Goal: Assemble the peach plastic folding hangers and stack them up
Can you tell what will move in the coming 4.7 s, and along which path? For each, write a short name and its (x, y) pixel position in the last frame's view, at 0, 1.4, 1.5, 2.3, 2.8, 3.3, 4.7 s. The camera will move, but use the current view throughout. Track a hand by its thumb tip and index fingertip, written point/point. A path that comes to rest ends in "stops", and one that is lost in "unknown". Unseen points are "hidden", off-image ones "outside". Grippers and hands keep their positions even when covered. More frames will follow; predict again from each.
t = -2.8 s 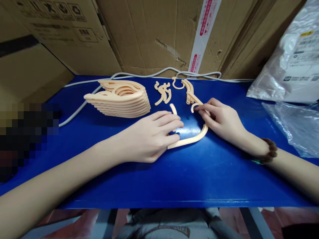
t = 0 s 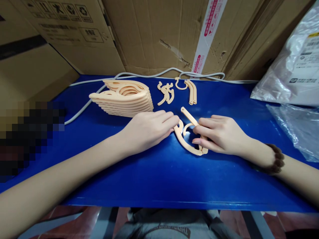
peach folding hanger: (188, 135) (171, 131) (171, 132) (168, 133) (168, 133) (170, 133) (175, 129)
small peach hanger end clip: (170, 92) (170, 92) (170, 92) (170, 92) (199, 117) (197, 115) (201, 122)
left hand: (173, 125)/(172, 127) (171, 124)/(174, 123) (170, 123)/(172, 123) (166, 122)/(168, 122) (163, 122)/(169, 121) (163, 122)/(170, 121) (183, 142)/(181, 140)
right hand: (193, 142)/(197, 136) (190, 143)/(193, 136) (190, 147)/(192, 140) (174, 108)/(170, 103) (210, 123)/(207, 127) (207, 125)/(195, 119) (205, 126)/(204, 126)

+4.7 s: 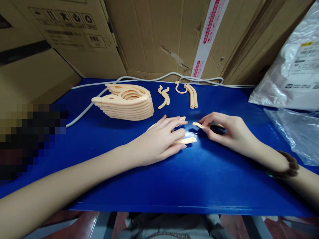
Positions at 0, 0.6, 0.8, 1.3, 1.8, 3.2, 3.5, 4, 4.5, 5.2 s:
small peach hanger end clip: (200, 125) (202, 124) (201, 125) (199, 129) (200, 132) (203, 134) (200, 134) (199, 137) (198, 137) (202, 137)
right hand: (204, 130)/(204, 129) (206, 125)/(204, 125) (206, 126)/(202, 126) (207, 132)/(200, 130) (199, 139)/(195, 137) (196, 139)/(199, 143) (197, 140)/(201, 144) (198, 143)/(202, 142) (197, 142)/(202, 142) (196, 140)/(203, 145)

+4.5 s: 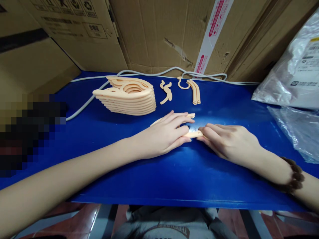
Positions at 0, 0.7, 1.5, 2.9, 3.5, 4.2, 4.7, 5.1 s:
peach folding hanger: (183, 128) (184, 128) (184, 129) (183, 129) (183, 130) (184, 136) (185, 137) (181, 142)
small peach hanger end clip: (202, 133) (206, 133) (202, 135) (203, 135) (206, 138) (208, 145) (208, 148) (210, 157)
left hand: (189, 140)/(186, 138) (190, 140)/(186, 138) (189, 141)/(185, 139) (189, 140)/(186, 139) (188, 142)/(184, 141) (188, 148)/(185, 147) (188, 150)/(186, 149) (188, 157)/(181, 145)
right hand: (200, 138)/(205, 138) (200, 136)/(206, 141) (200, 136)/(207, 136) (200, 138)/(207, 138) (199, 139)/(208, 140) (198, 148)/(212, 149) (198, 150)/(211, 151) (198, 161)/(212, 160)

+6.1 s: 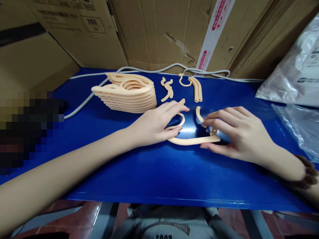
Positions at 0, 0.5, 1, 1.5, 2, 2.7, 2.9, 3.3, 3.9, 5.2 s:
peach folding hanger: (182, 131) (180, 135) (182, 131) (182, 131) (183, 131) (189, 131) (193, 129) (195, 129) (197, 127) (128, 82)
small peach hanger end clip: (204, 122) (188, 145) (192, 136) (195, 128) (197, 122) hidden hidden hidden hidden hidden
left hand: (180, 127)/(189, 111) (180, 127)/(188, 113) (185, 135)/(192, 122) (180, 126)/(191, 121) (178, 124)/(189, 121) (186, 145)/(192, 113) (187, 142)/(195, 113) (190, 151)/(197, 111) (188, 139)/(203, 108) (123, 93)/(128, 69)
right hand: (203, 145)/(204, 128) (198, 158)/(193, 151) (201, 146)/(193, 145) (204, 136)/(195, 137) (201, 135)/(197, 128) (199, 145)/(192, 123) (206, 129)/(207, 125) (209, 126)/(211, 134) (224, 114)/(216, 131) (206, 136)/(197, 122)

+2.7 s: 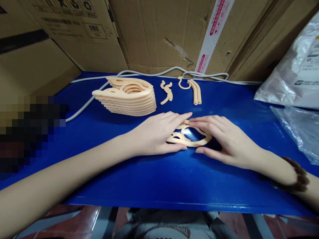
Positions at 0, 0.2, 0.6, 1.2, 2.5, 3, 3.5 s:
peach folding hanger: (188, 134) (192, 131) (194, 132) (196, 130) (128, 86) (127, 86) (125, 86)
left hand: (185, 148)/(191, 116) (187, 145)/(194, 116) (189, 154)/(196, 114) (187, 141)/(202, 111) (123, 97)/(128, 73) (121, 96)/(128, 68) (111, 82)/(117, 69)
right hand: (199, 148)/(191, 126) (205, 132)/(206, 128) (208, 129)/(210, 137) (222, 117)/(215, 133) (205, 139)/(196, 125) stops

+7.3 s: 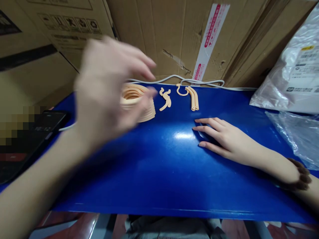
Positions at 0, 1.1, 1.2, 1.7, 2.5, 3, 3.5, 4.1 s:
curved peach hanger arm: (192, 98) (189, 101) (190, 107) (194, 141) (189, 150) (193, 146) (184, 148) (171, 145)
curved peach hanger arm: (196, 98) (192, 100) (194, 106) (200, 141) (196, 152) (199, 145) (198, 142) (198, 142)
peach hanger hook: (181, 91) (181, 91) (181, 91) (181, 91) (180, 98) (197, 103) (200, 105) (198, 119)
left hand: (156, 96)/(154, 76) (185, 118)/(176, 101) (186, 118)/(178, 100) (186, 133)/(199, 127) (185, 146)/(198, 138) (190, 146)/(194, 137) (188, 139)/(178, 132) (187, 141)/(179, 133)
right hand: (201, 144)/(193, 130) (193, 122)/(192, 116) (196, 131)/(194, 125) (197, 104)/(191, 102) (188, 95)/(188, 96) (193, 112)/(193, 115) (192, 114)/(192, 116) (192, 116)/(188, 110)

